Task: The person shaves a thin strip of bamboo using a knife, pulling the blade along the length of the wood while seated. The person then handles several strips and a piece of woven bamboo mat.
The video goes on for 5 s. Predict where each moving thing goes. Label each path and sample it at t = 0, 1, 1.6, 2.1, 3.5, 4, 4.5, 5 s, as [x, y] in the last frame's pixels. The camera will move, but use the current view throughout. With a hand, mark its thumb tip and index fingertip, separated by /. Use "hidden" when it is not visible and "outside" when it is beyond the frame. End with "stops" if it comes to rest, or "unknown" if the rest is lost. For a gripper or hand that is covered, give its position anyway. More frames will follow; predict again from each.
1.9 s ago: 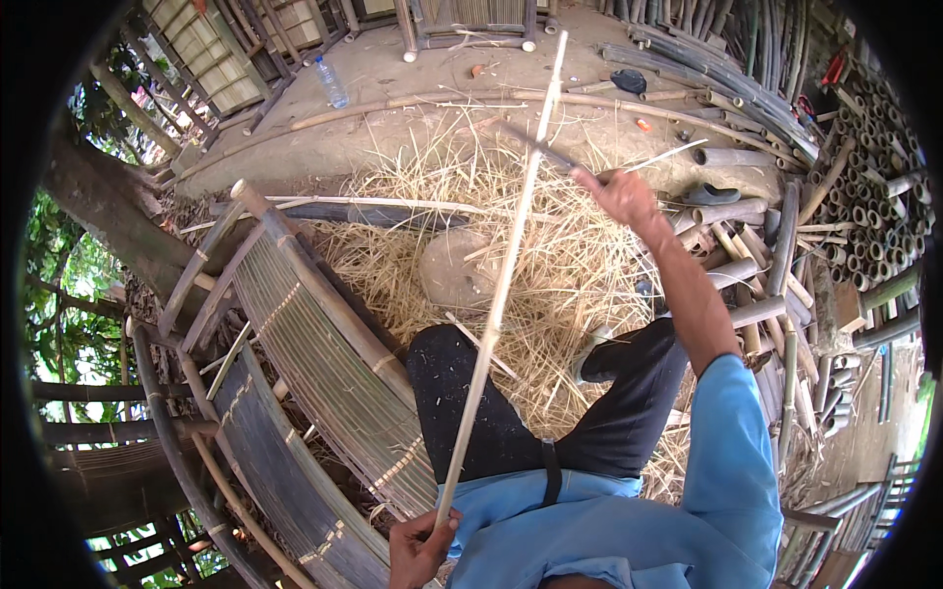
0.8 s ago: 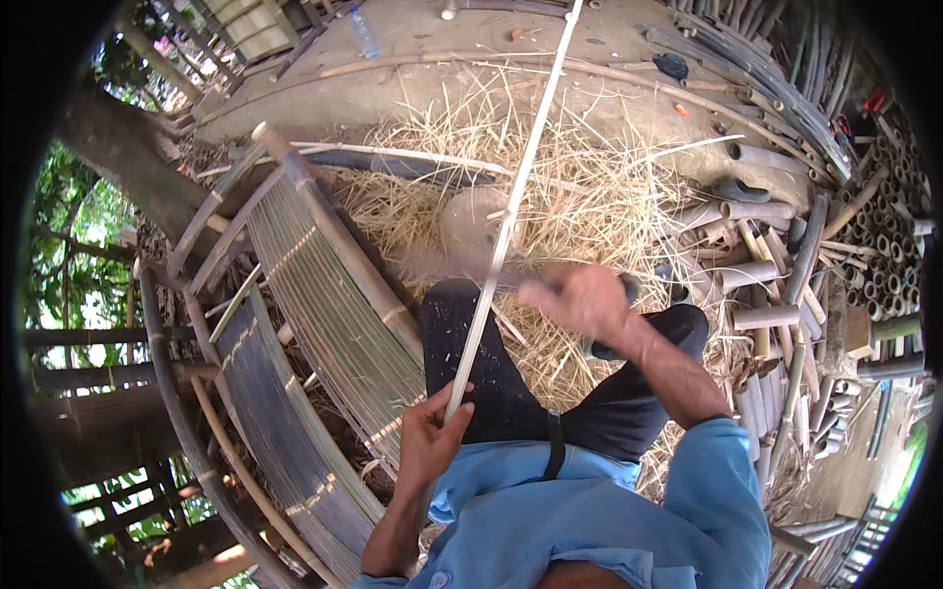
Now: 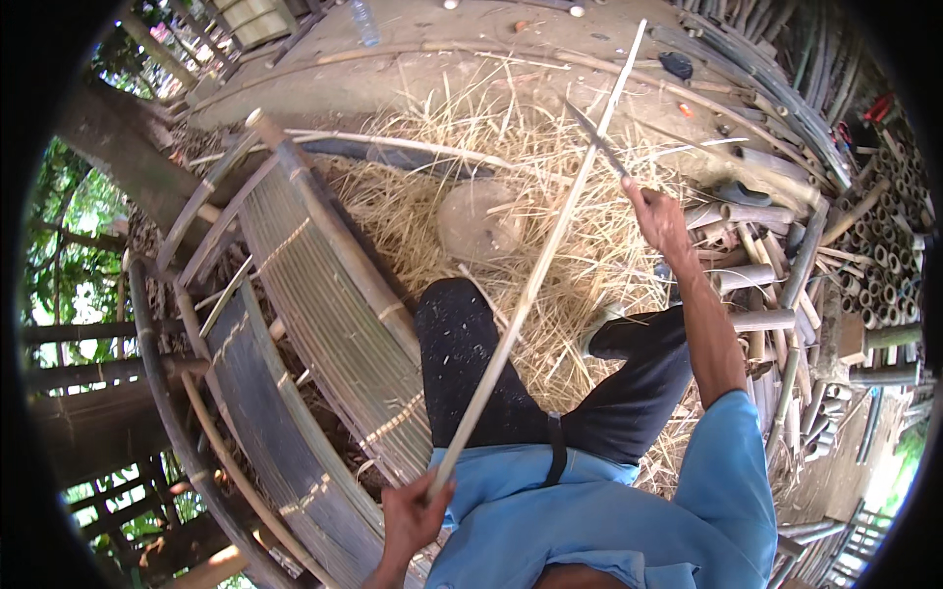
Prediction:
long thin bamboo strip: [545, 262] [523, 234] [510, 242] [498, 237] [404, 331] [326, 400] [339, 378] [366, 357]
long knife with dark handle: [607, 150] [508, 274] [502, 317] [523, 280] [508, 269] [467, 318] [476, 317] [481, 296]
left hand: [450, 485]/[444, 470] [475, 396]/[475, 374] [473, 396]/[471, 364] [449, 431]/[452, 404] [221, 453]/[245, 425] unknown
right hand: [626, 183]/[643, 213] [537, 301]/[563, 303] [519, 342]/[551, 331] [534, 321]/[556, 309] [486, 287]/[484, 289] [508, 363]/[507, 344] [528, 375]/[518, 330] [501, 326]/[501, 304]

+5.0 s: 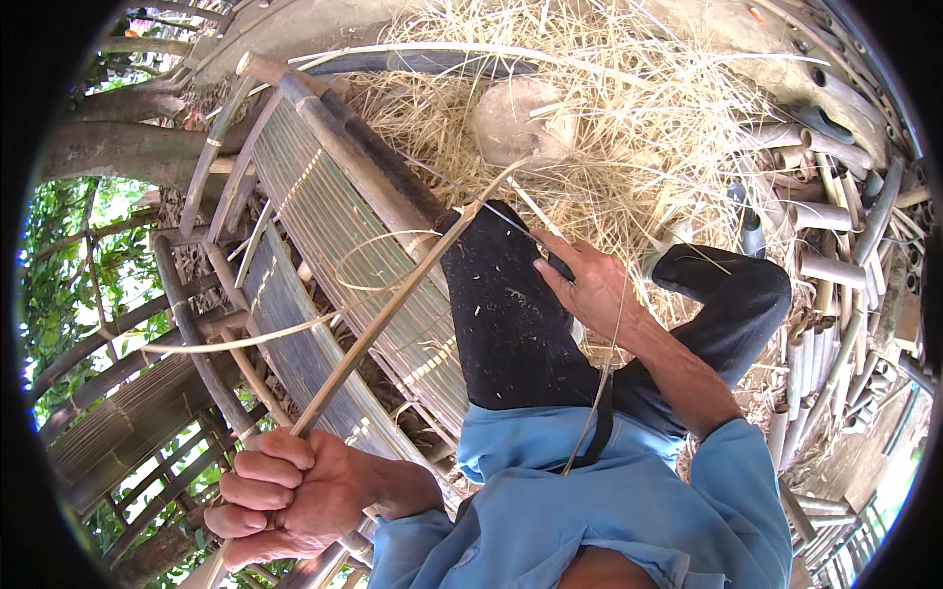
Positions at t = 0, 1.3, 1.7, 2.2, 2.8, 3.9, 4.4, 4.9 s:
long thin bamboo strip: [358, 349] [412, 320] [426, 299] [415, 308] [421, 317] [438, 293] [427, 304] [414, 312]
long knife with dark handle: [519, 228] [483, 248] [535, 188] [534, 216] [402, 353] [540, 194] [513, 231] [417, 277]
left hand: [227, 556]/[271, 523] outside/[294, 555] [236, 568]/[270, 548] [271, 587]/[301, 549] outside/[323, 555] [273, 588]/[313, 553] outside/[333, 560] [300, 574]/[345, 548]
right hand: [544, 266]/[544, 238] [514, 265]/[530, 248] [562, 214]/[573, 205] [539, 238]/[551, 227] [499, 345]/[498, 329] [562, 213]/[560, 208] [533, 262]/[542, 249] [507, 316]/[510, 300]

